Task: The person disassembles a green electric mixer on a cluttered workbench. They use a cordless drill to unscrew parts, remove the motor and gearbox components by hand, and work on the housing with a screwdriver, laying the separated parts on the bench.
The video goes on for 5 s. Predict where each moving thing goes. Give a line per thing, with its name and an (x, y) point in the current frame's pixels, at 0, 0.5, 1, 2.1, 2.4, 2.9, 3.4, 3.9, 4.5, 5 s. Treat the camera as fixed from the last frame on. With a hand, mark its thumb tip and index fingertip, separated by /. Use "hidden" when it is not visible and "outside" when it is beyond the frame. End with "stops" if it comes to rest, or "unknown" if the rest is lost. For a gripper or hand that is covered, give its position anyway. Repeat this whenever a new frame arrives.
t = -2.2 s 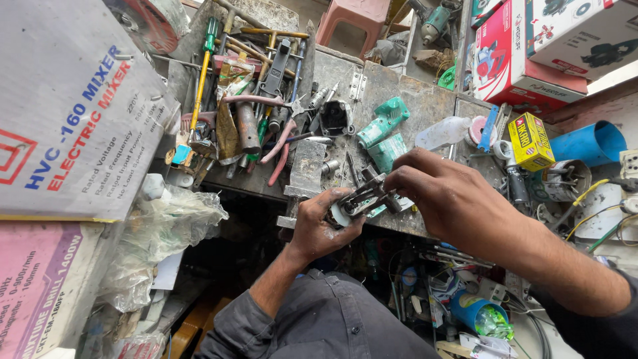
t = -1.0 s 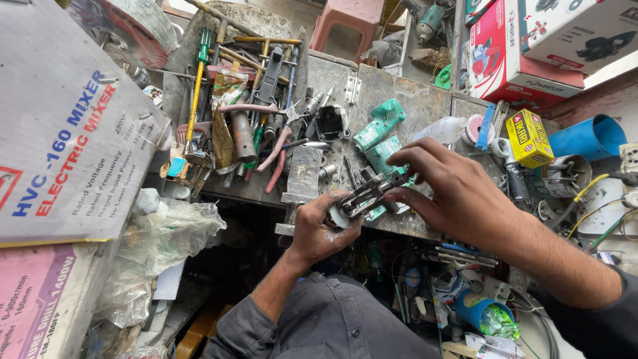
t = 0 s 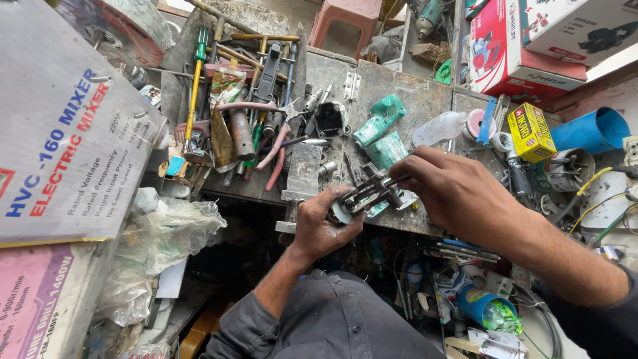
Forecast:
right hand: (403, 188)/(397, 174) (403, 198)/(399, 167) (411, 191)/(404, 177) (410, 195)/(413, 183) (412, 204)/(405, 183) (420, 197)/(407, 184) (406, 182)/(428, 186) (427, 198)/(405, 181) (428, 193)/(406, 187) (419, 193)/(404, 184)

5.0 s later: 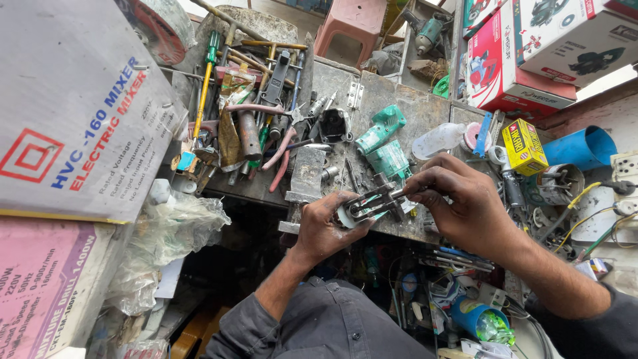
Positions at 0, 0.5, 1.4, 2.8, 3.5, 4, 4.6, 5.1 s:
metal gearbox part with bearing puller: (370, 204) (372, 204) (373, 207) (374, 204) (379, 205) (384, 211) (382, 217) (368, 217)
left hand: (370, 221)/(360, 198) (366, 219)/(360, 197) (370, 221)/(360, 200) (371, 221)/(362, 199) (375, 223)/(362, 202) (377, 229)/(368, 204) (375, 234)/(362, 209) (358, 235)/(343, 215)
right hand: (420, 198)/(407, 188) (416, 200)/(410, 178) (430, 203)/(412, 191) (434, 202)/(412, 193) (428, 206)/(416, 189) (427, 209)/(445, 204) (427, 213)/(440, 208) (409, 214)/(415, 206)

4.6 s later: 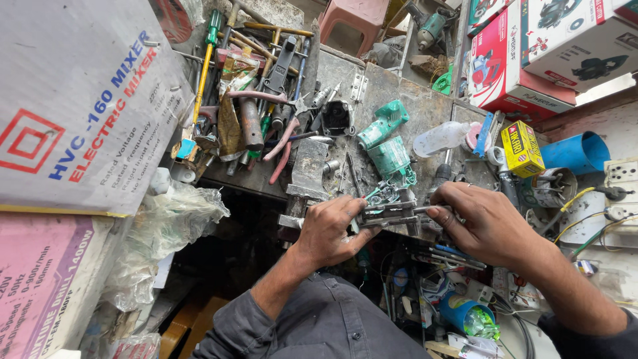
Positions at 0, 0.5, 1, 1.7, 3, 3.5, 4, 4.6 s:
metal gearbox part with bearing puller: (385, 214) (370, 214) (360, 216) (330, 250) (272, 209) (278, 200) (291, 207) (295, 209)
thin metal rod tool: hidden hidden hidden hidden (500, 226) (499, 218) (431, 250) (313, 256)
left hand: (377, 231)/(365, 206) (359, 232)/(344, 211) (346, 234)/(332, 210) (311, 268)/(306, 225) (263, 220)/(260, 195) (265, 217)/(262, 192) (277, 219)/(277, 195) (283, 219)/(281, 196)
right hand: (433, 213)/(444, 208) (414, 213)/(419, 205) (404, 240)/(404, 188) (313, 268)/(318, 238) (507, 209)/(511, 207) (491, 206)/(500, 211) (434, 241)/(432, 236) (322, 260)/(323, 256)

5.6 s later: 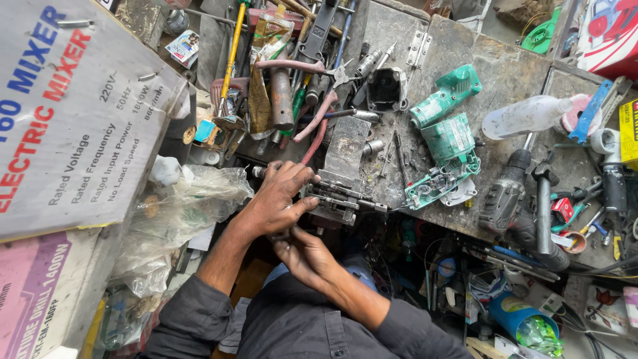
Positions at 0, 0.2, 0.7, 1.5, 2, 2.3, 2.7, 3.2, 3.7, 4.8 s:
thin metal rod tool: (287, 236) (326, 242) (338, 238) (287, 234) (335, 232) (335, 230) hidden hidden hidden (387, 220)
left hand: (318, 204)/(316, 180) (317, 204)/(315, 182) (316, 203)/(315, 183) (319, 200)/(318, 180) (315, 199)/(315, 180) (316, 200)/(315, 181) (320, 202)/(319, 182) (322, 199)/(322, 174) (325, 200)/(323, 175) (335, 194)/(323, 165)
right hand: (285, 212)/(273, 207) (327, 233)/(319, 230) (331, 241)/(334, 230) (273, 206)/(274, 209) (327, 235)/(323, 245) (322, 230)/(334, 222) (296, 180)/(298, 171) (289, 166)/(281, 149) (255, 173)/(258, 144) (389, 226)/(378, 230)

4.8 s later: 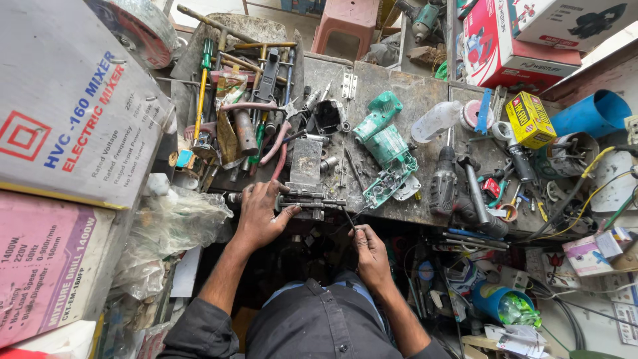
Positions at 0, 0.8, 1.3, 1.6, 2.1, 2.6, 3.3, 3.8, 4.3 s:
thin metal rod tool: (351, 221) (344, 221) (341, 245) (342, 230) (342, 158) (351, 219) (341, 174) (353, 222) (334, 166)
right hand: (354, 225)/(346, 233) (345, 215)/(333, 225) (321, 271)/(334, 239) (322, 226)/(337, 215) (336, 153)/(325, 154) (350, 210)/(344, 211) (324, 160)/(325, 159) (352, 218)/(350, 208) (319, 161)/(320, 163)

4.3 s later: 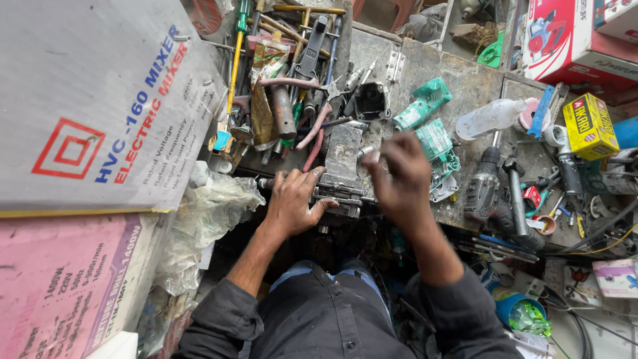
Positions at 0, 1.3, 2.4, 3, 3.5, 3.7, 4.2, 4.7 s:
thin metal rod tool: (383, 165) (385, 210) (379, 215) (347, 241) (346, 242) (344, 242) (339, 236) (342, 236)
left hand: (337, 204)/(320, 168) (336, 205)/(320, 170) (332, 207)/(320, 166) (328, 209)/(338, 176) (330, 209)/(339, 175) (329, 210)/(338, 177) (328, 209)/(339, 179) (326, 208)/(333, 183)
right hand: (367, 157)/(367, 158) (386, 197)/(382, 184) (377, 203)/(357, 212) (356, 250)/(357, 250) (357, 251)/(360, 254) (355, 251)/(357, 257) (342, 232)/(348, 235) (285, 205)/(276, 201)

